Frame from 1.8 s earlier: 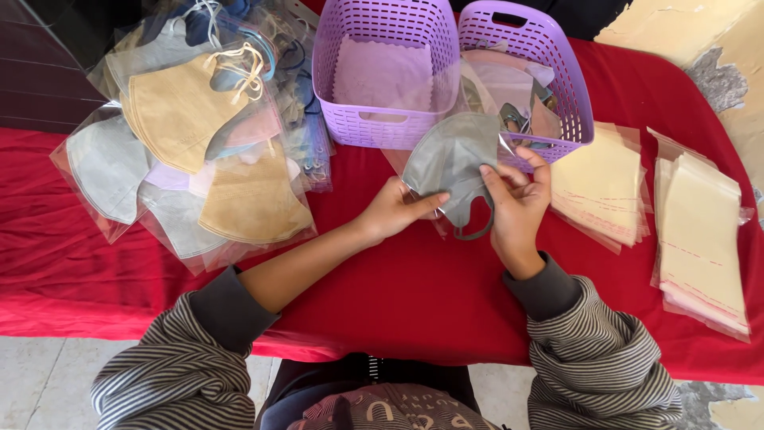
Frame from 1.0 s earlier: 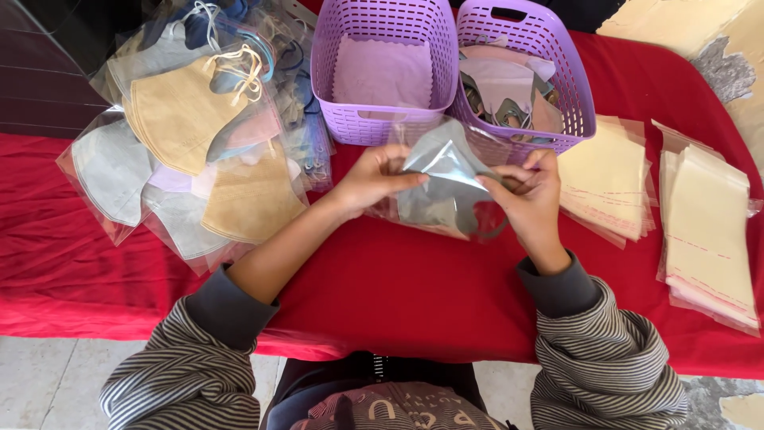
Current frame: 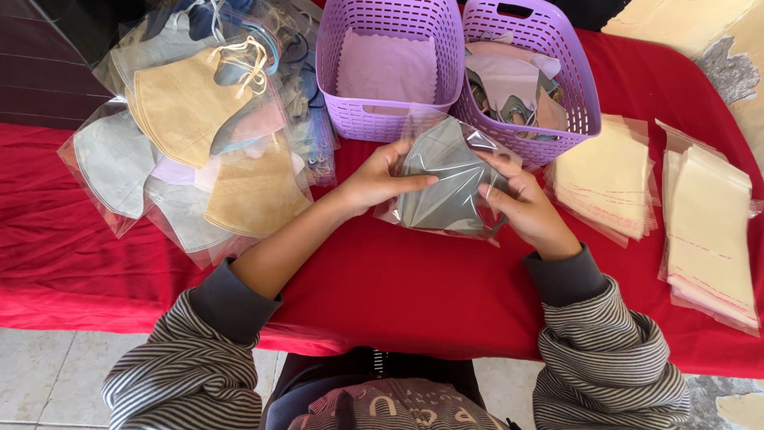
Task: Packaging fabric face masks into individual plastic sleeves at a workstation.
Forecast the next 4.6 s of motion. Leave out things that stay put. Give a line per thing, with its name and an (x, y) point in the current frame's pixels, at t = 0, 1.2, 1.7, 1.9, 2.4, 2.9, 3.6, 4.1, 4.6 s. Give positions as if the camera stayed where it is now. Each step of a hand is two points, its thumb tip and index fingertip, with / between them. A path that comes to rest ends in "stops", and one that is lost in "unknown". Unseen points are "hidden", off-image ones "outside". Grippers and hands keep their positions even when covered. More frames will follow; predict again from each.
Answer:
gray fabric face mask: (446, 177) (406, 144) (182, 132) (191, 142) (168, 124) stops
clear plastic sleeve: (446, 174) (425, 145) (203, 141) (201, 149) (183, 135) stops
clear plastic sleeve: hidden hidden hidden hidden (598, 166) (619, 110) (426, 145) (412, 125) (406, 111)
left hand: (435, 182)/(439, 146) (408, 133)/(400, 122) (165, 96)/(152, 73) (186, 102)/(127, 58) (195, 74)/(186, 79) (191, 49)/(179, 63) (449, 190)/(448, 173) (421, 166)/(434, 152) (418, 155)/(431, 143)
right hand: (480, 184)/(475, 150) (491, 230)/(459, 187) (593, 132)/(597, 121) (617, 142)/(617, 135) (588, 162)/(602, 162) (636, 139)/(634, 144) (447, 188)/(448, 189) (549, 70)/(552, 71) (512, 92)/(531, 83)

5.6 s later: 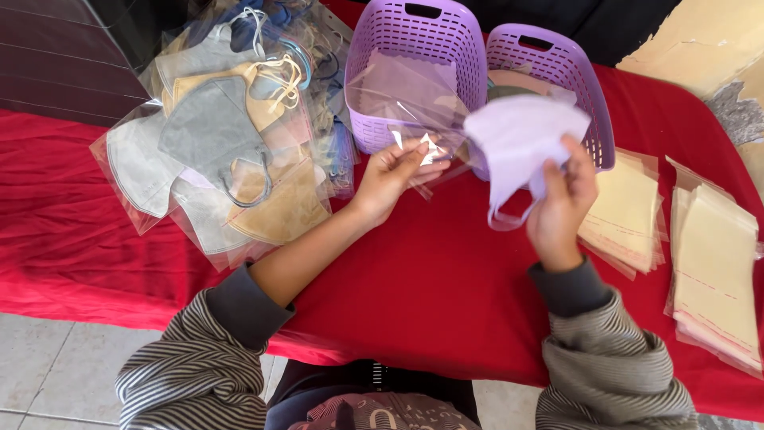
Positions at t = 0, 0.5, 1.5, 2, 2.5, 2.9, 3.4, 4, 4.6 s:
lavender fabric face mask: (521, 141) (507, 167) (482, 169) (465, 179) (473, 184) (473, 181) (483, 182) (471, 170) (478, 168)
clear plastic sleeve: (408, 119) (427, 125) (419, 128) (452, 157) (465, 166) (474, 166) (481, 170) (463, 161) (471, 158)
left hand: (425, 149)/(436, 139) (411, 136)/(422, 127) (421, 145)/(433, 137) (464, 188)/(465, 167) (465, 207)/(471, 184) (454, 182)/(455, 174) (458, 199)/(459, 187) (452, 191)/(451, 181) (456, 196)/(458, 186)
right hand: (549, 162)/(566, 139) (531, 189)/(546, 170) (511, 193)/(522, 179) (494, 191)/(523, 171) (478, 196)/(487, 186) (487, 183)/(489, 184) (482, 185)/(494, 186) (488, 183)/(496, 181) (492, 182)/(498, 176)

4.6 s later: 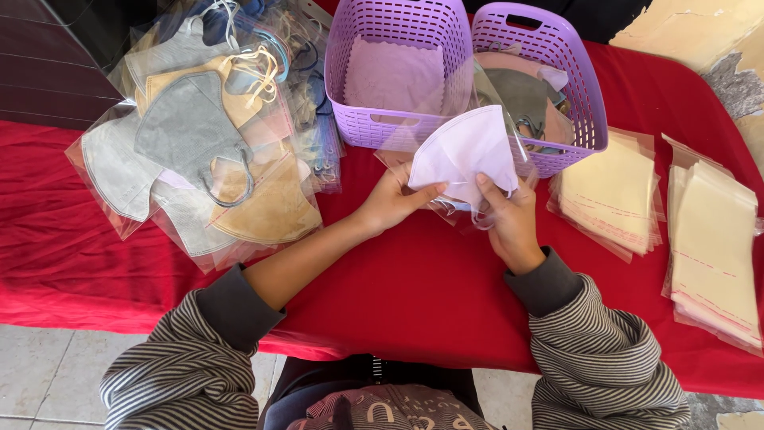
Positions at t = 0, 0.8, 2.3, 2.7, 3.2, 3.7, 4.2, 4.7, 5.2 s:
lavender fabric face mask: (466, 155) (444, 182) (445, 184) (417, 137) (187, 55) (207, 41) (170, 61) stops
clear plastic sleeve: (456, 146) (463, 185) (461, 192) (435, 146) (188, 60) (206, 47) (161, 56) stops
clear plastic sleeve: hidden hidden hidden hidden hidden (597, 170) (657, 100) (441, 134) (410, 127)
left hand: (444, 185)/(445, 175) (443, 190)/(442, 173) (428, 184)/(427, 175) (395, 136)/(388, 121) (174, 58)/(73, 12) (240, 64)/(225, 46) (219, 40)/(228, 32) (449, 190)/(446, 160) (413, 146)/(413, 128)
right hand: (479, 170)/(485, 163) (456, 194)/(472, 206) (464, 204)/(469, 189) (505, 190)/(502, 173) (630, 148)/(628, 145) (593, 166)/(598, 159) (654, 131)/(642, 139) (445, 191)/(447, 186) (525, 98)/(540, 83)

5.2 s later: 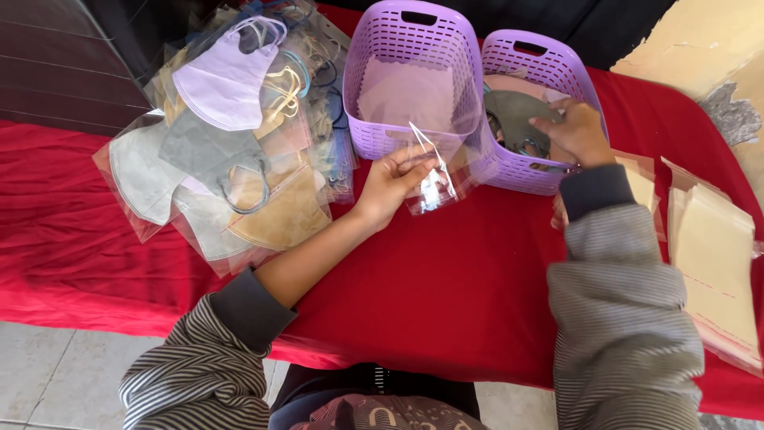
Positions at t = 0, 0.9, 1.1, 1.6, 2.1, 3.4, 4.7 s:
gray fabric face mask: (521, 117) (543, 97) (556, 93) (510, 164) (483, 183) (468, 181) (481, 181)
clear plastic sleeve: (427, 146) (428, 131) (423, 125) (415, 120) (422, 121) (463, 165) (477, 180)
left hand: (430, 164)/(430, 147) (422, 153)/(426, 131) (420, 151)/(424, 128) (410, 136)/(409, 120) (410, 139)/(407, 123) (459, 211)/(459, 189) (453, 200)/(450, 190)
right hand: (536, 121)/(550, 107) (579, 104)/(583, 95) (609, 96)/(598, 93) (526, 186)/(530, 181) (506, 196)/(508, 190) (496, 195)/(501, 200) (485, 179)/(495, 183)

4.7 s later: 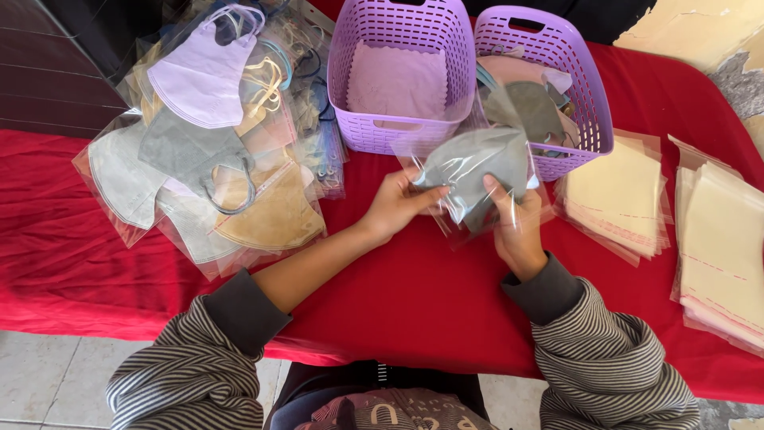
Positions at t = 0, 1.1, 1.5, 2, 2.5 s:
gray fabric face mask: (475, 170) (474, 159) (460, 179) (230, 93) (207, 123)
clear plastic sleeve: (473, 167) (479, 168) (469, 184) (240, 108) (218, 135)
left hand: (449, 189)/(446, 179) (451, 193)/(452, 183) (432, 169)/(432, 161) (190, 76)/(187, 50) (188, 84)/(183, 76)
right hand: (481, 166)/(492, 171) (485, 173)/(496, 181) (468, 194)/(488, 190) (652, 135)/(635, 139) (597, 173)/(618, 165)

